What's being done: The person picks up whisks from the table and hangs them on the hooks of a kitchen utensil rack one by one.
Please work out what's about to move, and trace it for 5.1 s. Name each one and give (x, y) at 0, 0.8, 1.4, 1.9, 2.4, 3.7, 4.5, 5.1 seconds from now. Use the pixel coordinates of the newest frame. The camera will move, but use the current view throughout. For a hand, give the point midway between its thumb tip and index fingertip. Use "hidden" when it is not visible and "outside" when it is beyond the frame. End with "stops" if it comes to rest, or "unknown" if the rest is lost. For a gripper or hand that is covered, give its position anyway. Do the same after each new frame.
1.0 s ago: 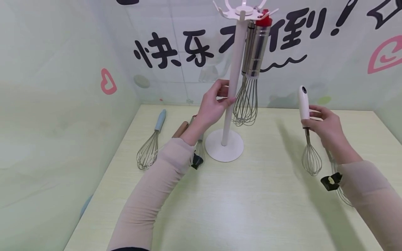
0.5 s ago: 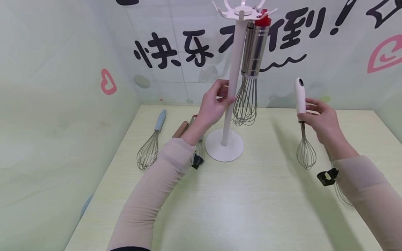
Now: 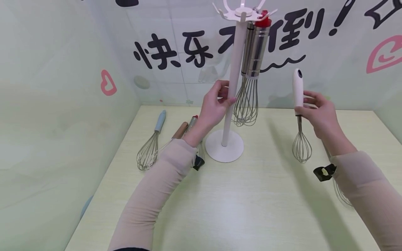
white-handled whisk: (300, 116) (299, 103) (303, 92) (303, 82) (302, 75) (293, 68) stops
right hand: (290, 99) (291, 86) (295, 75) (299, 67) (298, 62) (286, 53) (283, 51) (282, 52)

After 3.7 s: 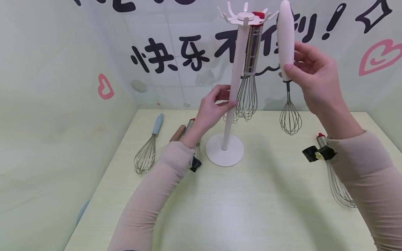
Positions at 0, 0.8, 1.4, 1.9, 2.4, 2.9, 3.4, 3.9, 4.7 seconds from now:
white-handled whisk: (287, 71) (285, 72) (286, 71) (279, 75) (271, 75) (265, 73) (263, 71) stops
left hand: (229, 96) (229, 96) (228, 96) (228, 96) (229, 96) (228, 91) (230, 87) stops
right hand: (279, 57) (277, 55) (276, 56) (270, 62) (264, 63) (257, 69) (258, 72) (269, 78) (297, 101)

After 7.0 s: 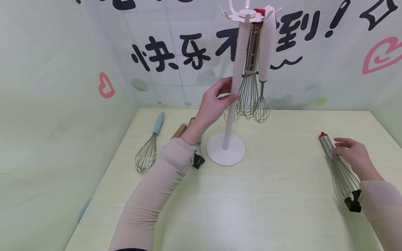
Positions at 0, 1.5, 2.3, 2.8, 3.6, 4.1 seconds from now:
large steel whisk with red cap: (339, 166) hidden (331, 145) (324, 133) (312, 115) (308, 105)

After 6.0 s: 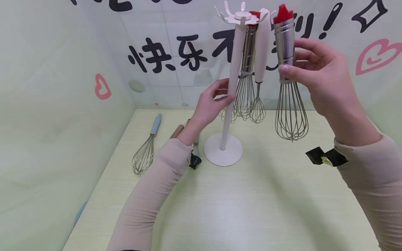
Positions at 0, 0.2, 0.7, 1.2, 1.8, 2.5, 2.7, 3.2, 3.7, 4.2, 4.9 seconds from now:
large steel whisk with red cap: (288, 77) (285, 76) (283, 74) (288, 71) (293, 72) (270, 80) (264, 81) (257, 81) (250, 80) (247, 76) (247, 76)
right hand: (279, 57) (275, 58) (272, 58) (275, 56) (277, 56) (258, 65) (254, 67) (249, 70) (250, 72) (254, 69) (269, 39)

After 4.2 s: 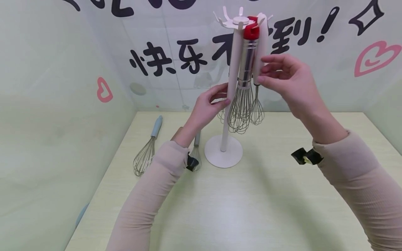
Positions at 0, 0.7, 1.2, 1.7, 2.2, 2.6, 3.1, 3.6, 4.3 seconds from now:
left hand: (224, 93) (214, 99) (204, 110) (197, 118) (195, 125) (196, 130) stops
right hand: (253, 72) (266, 43) (264, 30) (257, 26) stops

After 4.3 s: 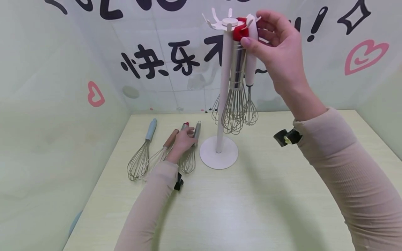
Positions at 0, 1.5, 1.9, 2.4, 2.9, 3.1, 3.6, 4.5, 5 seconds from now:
small steel whisk with hanging loop: (193, 146) (195, 125) (194, 110) (192, 93) (193, 81) (194, 76) (194, 75) (200, 70) (203, 76)
left hand: (190, 134) (190, 112) (188, 96) (185, 82) (187, 71) (189, 67) (189, 63) (197, 57) (201, 59)
right hand: (243, 28) (241, 23) (241, 24) (240, 25) (238, 26) (236, 25) (232, 24) (234, 28) (235, 28)

